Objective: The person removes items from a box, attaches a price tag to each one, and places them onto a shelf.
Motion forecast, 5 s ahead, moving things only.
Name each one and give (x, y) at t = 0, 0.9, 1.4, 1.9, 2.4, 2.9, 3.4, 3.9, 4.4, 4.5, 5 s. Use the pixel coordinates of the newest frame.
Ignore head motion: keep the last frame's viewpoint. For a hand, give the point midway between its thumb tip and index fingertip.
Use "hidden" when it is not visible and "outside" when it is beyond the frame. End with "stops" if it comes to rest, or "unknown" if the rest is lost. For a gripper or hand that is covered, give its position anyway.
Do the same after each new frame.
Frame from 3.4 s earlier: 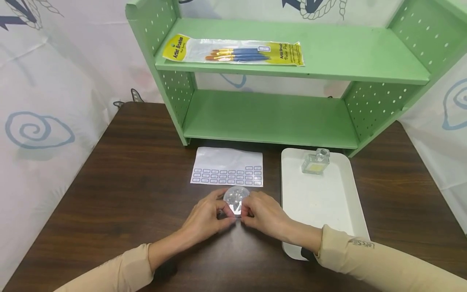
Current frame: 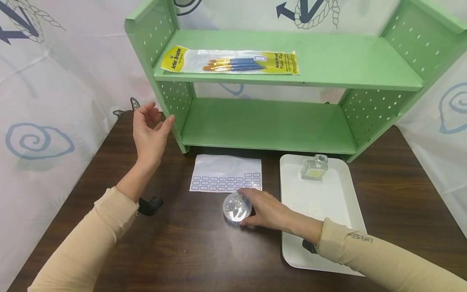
round clear jar of metal pins: (237, 208) (236, 210) (240, 205) (254, 188) (281, 166) (335, 100) (351, 62) (344, 55) (340, 57) stops
right hand: (233, 207) (232, 208) (236, 203) (252, 187) (281, 163) (339, 100) (356, 57) (349, 50) (344, 53) stops

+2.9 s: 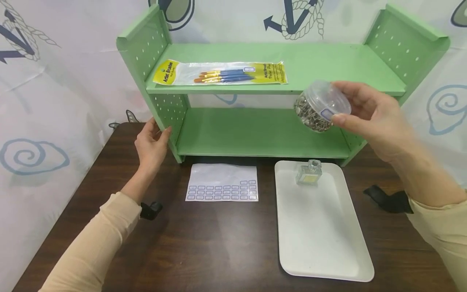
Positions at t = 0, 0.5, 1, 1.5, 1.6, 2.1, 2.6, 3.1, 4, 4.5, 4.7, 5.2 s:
round clear jar of metal pins: (321, 106) (334, 70) (329, 63) (326, 65) stops
right hand: (325, 106) (339, 65) (333, 59) (329, 61) (328, 61) (326, 61) (326, 61) (328, 60) (372, 83) (373, 124) (367, 136) (348, 164)

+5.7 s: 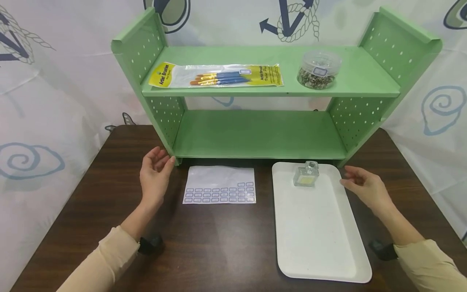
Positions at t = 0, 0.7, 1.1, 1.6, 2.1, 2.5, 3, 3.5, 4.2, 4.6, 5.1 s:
small square glass bottle: (306, 175) (306, 175) (306, 175) (306, 175) (306, 175) (307, 174) (308, 174) (308, 174) (302, 173) (274, 176) (245, 196)
left hand: (161, 153) (225, 172) (261, 169) (285, 166) (300, 163) (304, 164) (306, 165) (305, 167) (297, 163) (268, 165) (239, 187)

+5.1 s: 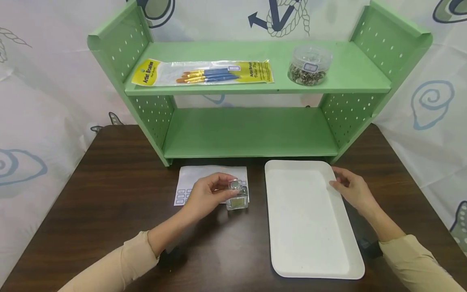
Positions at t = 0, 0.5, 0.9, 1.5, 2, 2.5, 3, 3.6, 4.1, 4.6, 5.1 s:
small square glass bottle: (237, 196) (226, 208) (223, 210) (222, 211) stops
left hand: (231, 187) (220, 199) (216, 202) (216, 204) (214, 207) (198, 188) (173, 172) stops

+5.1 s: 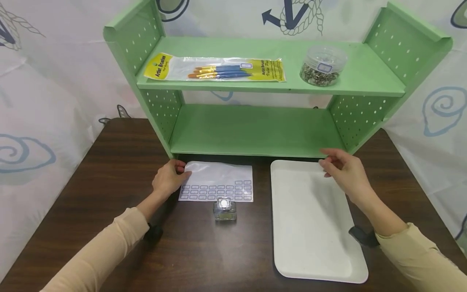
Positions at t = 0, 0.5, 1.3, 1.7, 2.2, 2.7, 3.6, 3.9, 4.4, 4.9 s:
right hand: (313, 157) (254, 167) (246, 171) (244, 171) (242, 169) (235, 174) (232, 181) (233, 182) stops

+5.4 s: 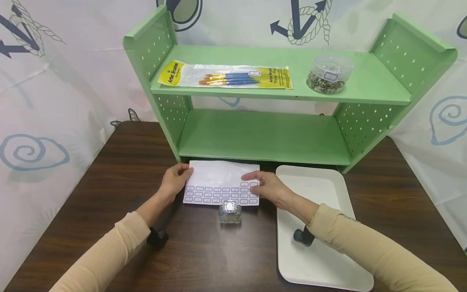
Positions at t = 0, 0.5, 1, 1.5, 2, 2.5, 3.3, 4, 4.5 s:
right hand: (241, 185) (241, 185) (240, 185) (239, 186) (244, 182) (246, 183) (243, 182) (245, 177) (249, 172)

